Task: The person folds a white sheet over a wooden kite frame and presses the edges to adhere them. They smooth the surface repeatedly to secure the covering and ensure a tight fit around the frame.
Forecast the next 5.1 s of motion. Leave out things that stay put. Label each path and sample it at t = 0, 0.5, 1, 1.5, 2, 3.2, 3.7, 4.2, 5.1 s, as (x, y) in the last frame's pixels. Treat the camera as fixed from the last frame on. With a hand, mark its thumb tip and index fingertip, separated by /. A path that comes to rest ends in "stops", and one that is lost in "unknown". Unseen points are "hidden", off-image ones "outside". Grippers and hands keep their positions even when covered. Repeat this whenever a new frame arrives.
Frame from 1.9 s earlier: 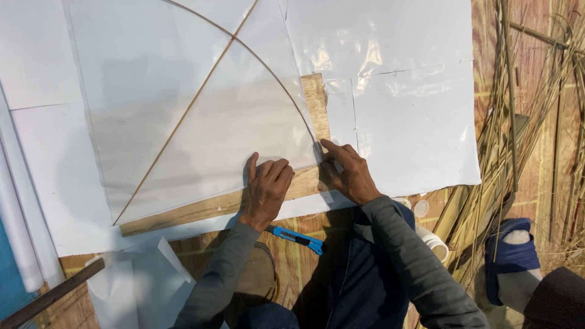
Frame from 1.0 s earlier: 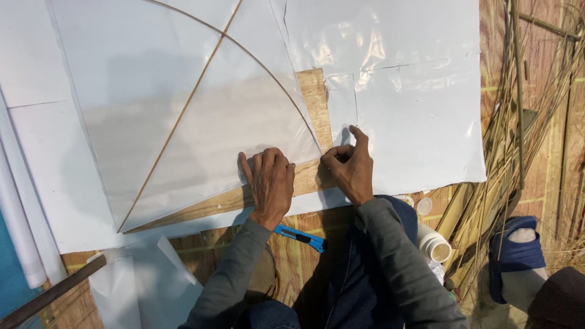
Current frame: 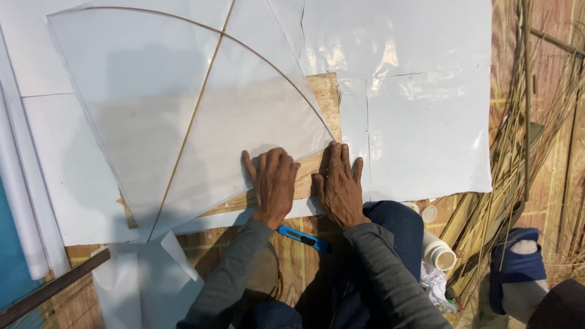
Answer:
translucent white kite with bamboo frame: (198, 100) (197, 99) (198, 99) (207, 91) (207, 88) (216, 78) (216, 78) (214, 75) (219, 69)
left hand: (301, 164)/(291, 168) (287, 163)/(276, 172) (288, 163)/(277, 168) (296, 163)/(286, 167) (265, 173)/(258, 183) (284, 156)/(278, 164) (255, 178)/(249, 185) (249, 176)/(246, 187) (251, 183)/(246, 192)
right hand: (315, 175)/(336, 145) (312, 176)/(332, 146) (317, 170)/(335, 140) (301, 175)/(314, 145) (301, 175)/(314, 145) (287, 178)/(289, 146) (279, 179)/(281, 147) (317, 146)/(330, 111) (278, 185)/(273, 156)

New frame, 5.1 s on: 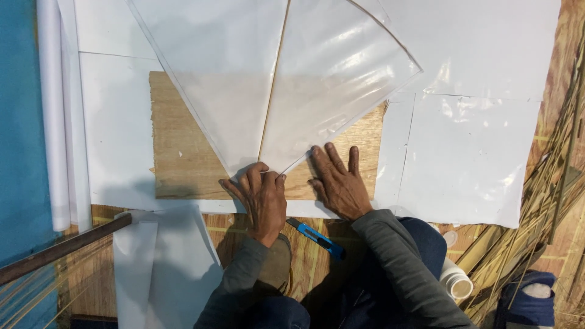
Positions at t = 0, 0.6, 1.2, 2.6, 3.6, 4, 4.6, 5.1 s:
translucent white kite with bamboo frame: (276, 57) (274, 60) (271, 74) stops
left hand: (284, 175)/(277, 183) (278, 185)/(269, 183) (253, 195)/(250, 192) (247, 200)/(240, 190) (248, 195)/(248, 192) (248, 194)/(249, 192) (246, 193)/(249, 193) (251, 199)/(238, 184)
right hand: (310, 181)/(311, 152) (324, 167)/(332, 135) (322, 168)/(332, 136) (267, 189)/(251, 172) (295, 157)/(316, 129) (321, 140)/(352, 110) (297, 152)/(339, 119) (316, 136)/(361, 106)

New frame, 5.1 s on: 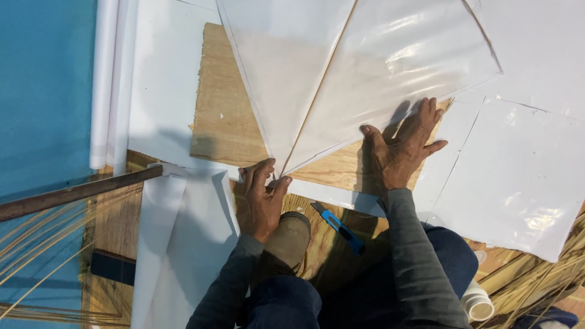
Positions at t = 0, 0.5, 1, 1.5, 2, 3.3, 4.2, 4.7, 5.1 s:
translucent white kite with bamboo frame: (335, 54) (334, 53) (338, 43) (338, 31) (334, 33) (329, 31) (330, 43) stops
rectangular plywood board: (312, 118) (312, 118) (312, 118) (312, 118) (313, 122) (329, 131) stops
left hand: (285, 177)/(274, 160) (279, 173)/(272, 158) (280, 173)/(273, 161) (257, 157)/(251, 144) (320, 150)/(321, 140) (311, 152)/(309, 138) (321, 162)/(327, 153) (369, 162)/(385, 151) (370, 149)/(397, 145)
right hand: (364, 125)/(424, 102) (319, 152)/(356, 122) (414, 104)/(489, 87) (454, 135)/(489, 109) (473, 102)/(482, 84) (462, 126)/(501, 97) (507, 284)/(532, 274) outside/(490, 319) (456, 316)/(466, 308)

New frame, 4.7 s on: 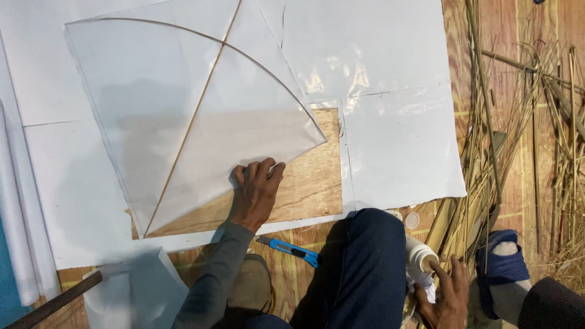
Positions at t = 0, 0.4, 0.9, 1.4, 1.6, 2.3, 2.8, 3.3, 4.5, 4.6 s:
left hand: (279, 181)/(285, 167) (276, 170)/(292, 158) (273, 165)/(300, 153) (286, 168)/(302, 154) (288, 169)/(299, 154) (288, 170)/(300, 155) (289, 170)/(299, 155) (289, 170)/(299, 155) (285, 171)/(285, 163) (284, 170)/(284, 163)
right hand: (421, 288)/(434, 263) (416, 276)/(420, 264) (413, 274)/(421, 268) (341, 169)/(344, 155) (327, 150)/(324, 139) (335, 163)/(326, 141) (330, 163)/(322, 142) (332, 159)/(326, 141) (322, 164)/(322, 143) (323, 168)/(321, 145)

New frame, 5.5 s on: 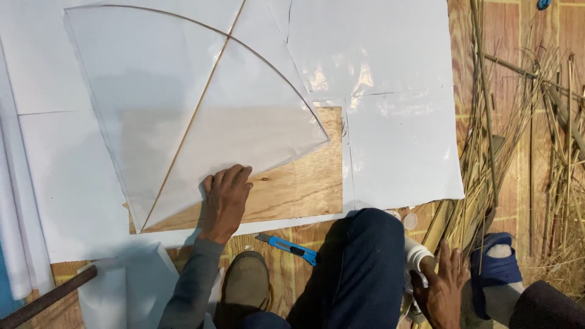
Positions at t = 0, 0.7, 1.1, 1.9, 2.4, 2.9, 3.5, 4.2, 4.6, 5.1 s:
translucent white kite with bamboo frame: (202, 98) (202, 99) (200, 98) (202, 97) (199, 98) (200, 98) (200, 98) (220, 101) stops
left hand: (251, 188)/(251, 171) (236, 194)/(233, 184) (235, 189)/(233, 192) (234, 188)/(234, 190) (234, 188)/(233, 191) (233, 187)/(233, 190) (232, 188)/(232, 190) (273, 179)/(274, 180) (247, 202)/(242, 191) (241, 204)/(240, 209)
right hand: (415, 278)/(421, 265) (421, 243)/(429, 229) (300, 183)/(294, 156) (262, 198)/(253, 175) (276, 185)/(273, 160) (319, 167)/(321, 144) (249, 200)/(245, 176) (411, 281)/(421, 263) (412, 271)/(419, 263) (359, 214)/(364, 194)

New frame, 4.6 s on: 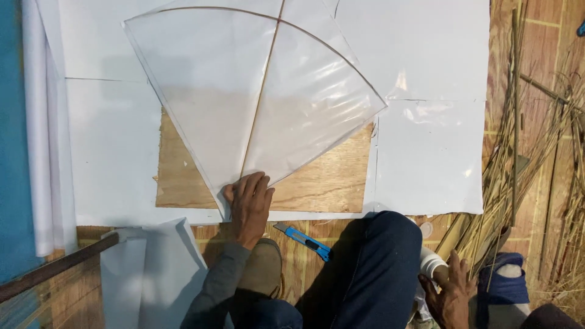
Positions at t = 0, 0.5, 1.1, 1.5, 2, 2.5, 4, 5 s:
translucent white kite with bamboo frame: (261, 88) (258, 89) (259, 87) (260, 87) (260, 87) (260, 87) (257, 103) (255, 108)
left hand: (272, 190)/(269, 180) (266, 192)/(265, 196) (272, 190)/(266, 192) (272, 194)/(266, 193) (273, 190)/(264, 190) (277, 192)/(268, 188) (248, 207)/(243, 201) (245, 204)/(240, 198)
right hand: (422, 279)/(429, 272) (385, 214)/(392, 196) (286, 200)/(275, 182) (330, 167)/(328, 144) (345, 161)/(344, 136) (298, 194)/(290, 170) (252, 213)/(246, 197) (291, 188)/(288, 167)

